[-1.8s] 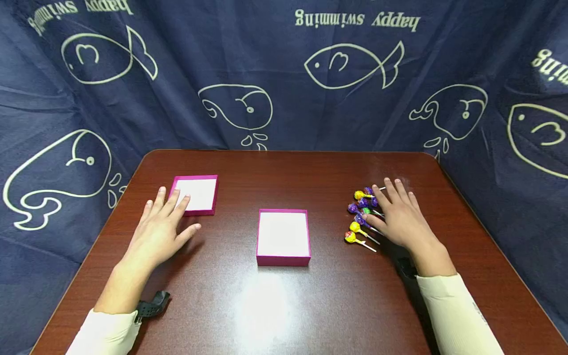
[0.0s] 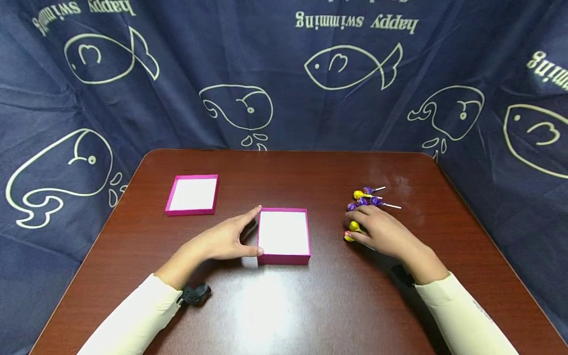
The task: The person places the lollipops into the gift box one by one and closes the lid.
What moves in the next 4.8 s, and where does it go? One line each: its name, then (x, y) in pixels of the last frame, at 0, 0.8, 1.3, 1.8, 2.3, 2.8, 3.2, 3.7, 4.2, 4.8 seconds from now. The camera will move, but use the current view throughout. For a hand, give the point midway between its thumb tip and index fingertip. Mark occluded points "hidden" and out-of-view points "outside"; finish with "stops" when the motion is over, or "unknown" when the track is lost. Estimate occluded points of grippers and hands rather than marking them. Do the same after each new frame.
yellow lollipop: (349, 238) (348, 236) (348, 237) (346, 237) (336, 229) (315, 219) (298, 218) (280, 222) (272, 228) (270, 238)
right hand: (352, 226) (354, 236) (356, 241) (354, 240) (341, 230) (322, 220) (306, 219) (288, 223) (279, 229) (275, 238)

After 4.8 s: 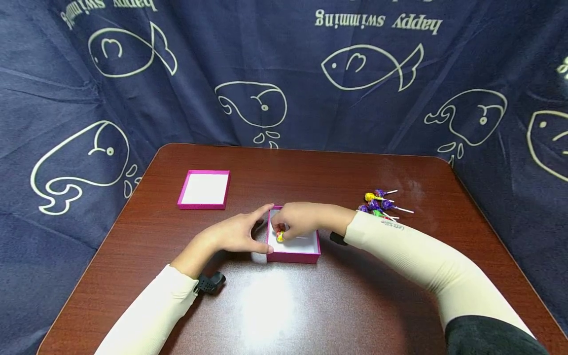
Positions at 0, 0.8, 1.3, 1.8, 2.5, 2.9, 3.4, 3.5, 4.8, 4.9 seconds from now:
yellow lollipop: (280, 237) (279, 238) (278, 240) (278, 243) (276, 249) stops
right hand: (286, 237) (285, 236) (285, 238) (283, 240) (285, 249) (284, 248) (300, 220) (314, 214) (371, 231) (370, 231)

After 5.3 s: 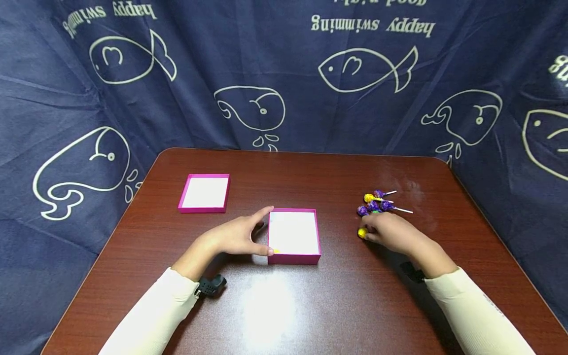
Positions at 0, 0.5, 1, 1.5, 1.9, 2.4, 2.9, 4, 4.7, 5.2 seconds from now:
yellow lollipop: (362, 233) (361, 236) (359, 231) (354, 227) (346, 223) (335, 217) (309, 217) (285, 242) (284, 248) (285, 249)
right hand: (369, 236) (368, 238) (365, 235) (360, 229) (352, 225) (340, 219) (313, 221) (292, 242) (291, 248) (293, 235)

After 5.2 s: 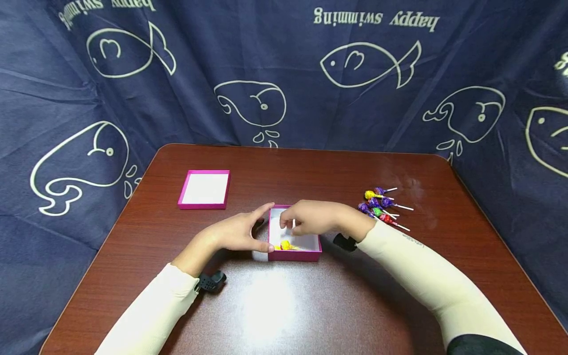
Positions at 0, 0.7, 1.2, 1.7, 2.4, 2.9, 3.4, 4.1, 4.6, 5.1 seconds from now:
purple lollipop: (370, 220) (370, 220) (370, 220) (368, 220) (368, 220) (366, 221) (360, 222) (346, 217) (329, 213) (306, 212)
right hand: (294, 232) (340, 210) (368, 212) (375, 219) (374, 223) (370, 223) (365, 224) (351, 218) (336, 215) (312, 215)

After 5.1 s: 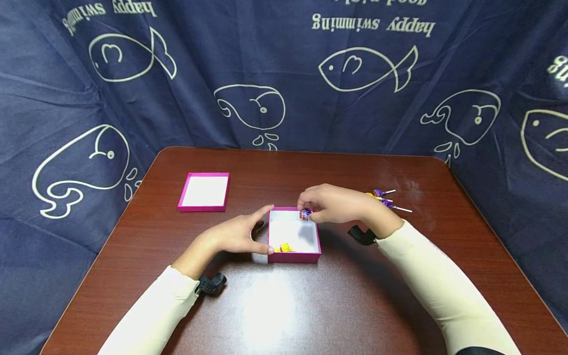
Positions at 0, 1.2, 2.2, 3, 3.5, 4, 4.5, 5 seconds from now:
purple lollipop: (305, 214) (278, 231) (275, 238) stops
right hand: (311, 217) (284, 233) (281, 239) (282, 240) (283, 240) (287, 229) (333, 204) (363, 205)

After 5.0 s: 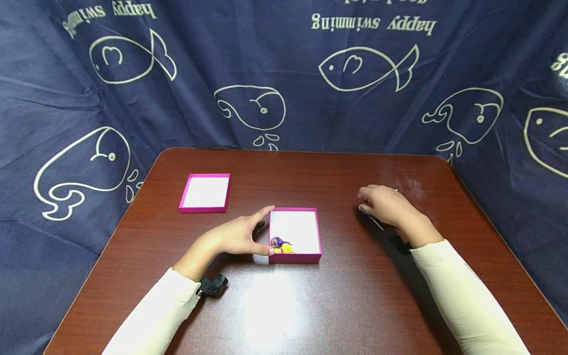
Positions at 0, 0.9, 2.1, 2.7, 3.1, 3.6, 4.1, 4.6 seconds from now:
purple lollipop: (363, 210) (362, 209) (347, 214) (337, 213) (322, 212) (298, 214) (288, 224) (285, 235)
right hand: (365, 205) (367, 212) (353, 215) (342, 215) (327, 214) (302, 217) (292, 227) (292, 234)

